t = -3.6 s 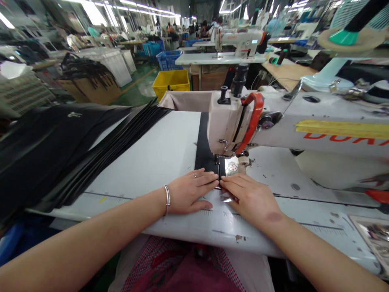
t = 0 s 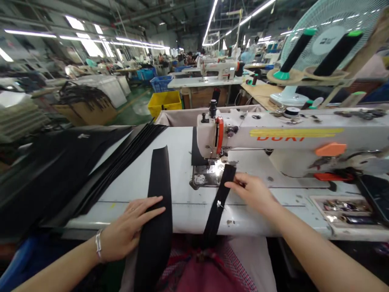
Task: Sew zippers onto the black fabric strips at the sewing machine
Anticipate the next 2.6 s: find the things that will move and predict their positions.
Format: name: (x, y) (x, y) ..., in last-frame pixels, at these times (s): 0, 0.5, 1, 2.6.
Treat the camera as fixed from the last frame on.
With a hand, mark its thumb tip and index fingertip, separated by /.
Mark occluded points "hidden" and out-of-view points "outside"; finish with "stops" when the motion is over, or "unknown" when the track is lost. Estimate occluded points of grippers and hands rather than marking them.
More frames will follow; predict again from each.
black fabric strip: (157, 213) (158, 207) (196, 209) (194, 208)
left hand: (138, 228)/(163, 212) (169, 167)/(176, 159) (196, 198)/(213, 184) (200, 186)/(212, 179)
right hand: (233, 184)/(238, 188) (221, 185)/(213, 178) (220, 188)/(212, 175) (218, 187)/(213, 174)

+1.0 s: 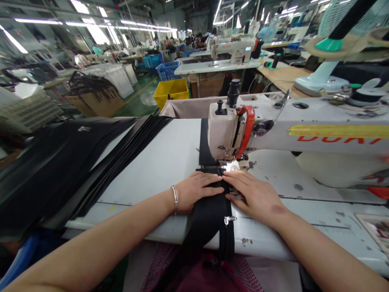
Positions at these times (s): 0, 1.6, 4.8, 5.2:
black fabric strip: (204, 219) (201, 217) (208, 246) (210, 245)
black zipper with metal sliders: (228, 217) (226, 215) (230, 241) (230, 241)
metal thread snips: (237, 195) (236, 194) outside outside
left hand: (204, 205)/(224, 189) (209, 190)/(223, 183) (200, 228)/(200, 210) (199, 237)/(227, 215)
right hand: (232, 195)/(223, 179) (231, 193)/(224, 177) outside/(227, 282) outside

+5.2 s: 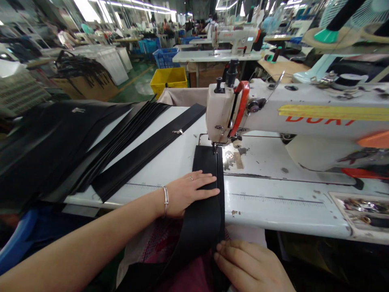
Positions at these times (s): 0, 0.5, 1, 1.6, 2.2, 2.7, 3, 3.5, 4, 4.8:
black fabric strip: (204, 215) (204, 198) (205, 187) (204, 182) (203, 177) (202, 183) (202, 185) (201, 190) (206, 188) (204, 177)
black zipper with metal sliders: (221, 211) (221, 199) (221, 191) (220, 182) (219, 182) (219, 191) (219, 190) (219, 191) (220, 189) (220, 178)
metal thread snips: (231, 268) (230, 263) (228, 258) (229, 253) (230, 255) hidden hidden hidden hidden (228, 231)
left hand: (193, 211)/(219, 192) (197, 211)/(219, 186) (195, 202)/(219, 181) (193, 193)/(218, 176) (200, 186)/(212, 167) unknown
right hand: (233, 273)/(215, 259) (232, 251)/(216, 242) (234, 243)/(217, 231) (234, 236)/(217, 227) (230, 241)/(215, 230) (228, 190)/(222, 188) (223, 180)/(226, 182) (222, 155)/(227, 157) (229, 169)/(226, 166) (233, 218)/(218, 209)

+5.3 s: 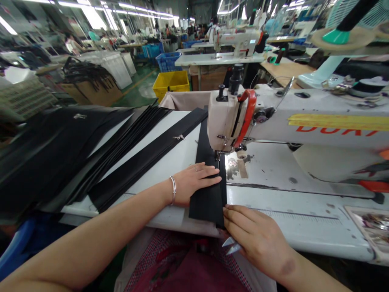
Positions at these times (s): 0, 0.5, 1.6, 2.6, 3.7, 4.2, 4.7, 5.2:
black fabric strip with attached zipper: (151, 156) (151, 156) (151, 156) (178, 180) (236, 218) (249, 211) (242, 215) (246, 215)
black fabric strip: (207, 169) (208, 157) (204, 141) (204, 134) stops
black zipper with metal sliders: (223, 174) (222, 165) (217, 156) hidden hidden hidden hidden hidden
black fabric strip: hidden hidden hidden hidden (117, 151) (164, 192) (184, 200) (208, 210)
metal thread snips: (232, 245) (230, 222) (225, 172) (187, 231) (231, 238) (245, 198) (234, 189) (236, 192)
left hand: (198, 201)/(222, 180) (212, 206)/(222, 182) (218, 184)/(220, 168) (180, 175)/(174, 164) (114, 155)/(108, 158) (148, 227)/(170, 220) (181, 173)/(193, 158) (207, 189)/(223, 176)
right hand: (233, 229)/(221, 221) (237, 212)/(221, 204) (227, 170)/(223, 163) (189, 220)/(180, 202) (234, 232)/(224, 209) (242, 195)/(243, 179) (229, 186)/(222, 173) (232, 187)/(224, 178)

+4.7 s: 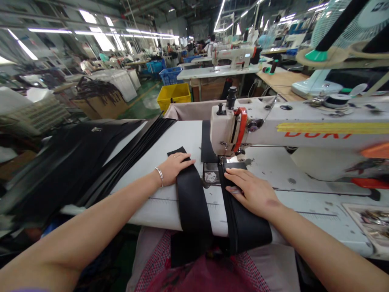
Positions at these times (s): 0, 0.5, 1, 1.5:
black fabric strip: (191, 203) (214, 210) stops
left hand: (188, 177)/(198, 163) (212, 191)/(226, 179) (209, 191)/(225, 181) (210, 187)/(225, 178)

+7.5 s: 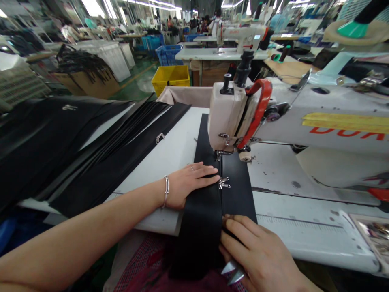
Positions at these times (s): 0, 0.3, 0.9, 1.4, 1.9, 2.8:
black fabric strip with attached zipper: (238, 191) (236, 190) (238, 205) (238, 208) (239, 209) (237, 180)
black fabric strip: (203, 193) (203, 191) (202, 195) (203, 198) (202, 198) (206, 173)
metal thread snips: (233, 272) (235, 237) hidden hidden hidden (235, 264)
left hand: (195, 204)/(221, 179) (199, 205)/(219, 181) (199, 211)/(224, 195) (201, 212)/(224, 196) (202, 210)/(221, 185) (192, 210)/(220, 186)
right hand: (231, 248)/(218, 237) (232, 215)/(221, 213) (227, 176)/(230, 177) (226, 161)/(230, 162) (228, 182)/(227, 175) (228, 241)/(219, 226)

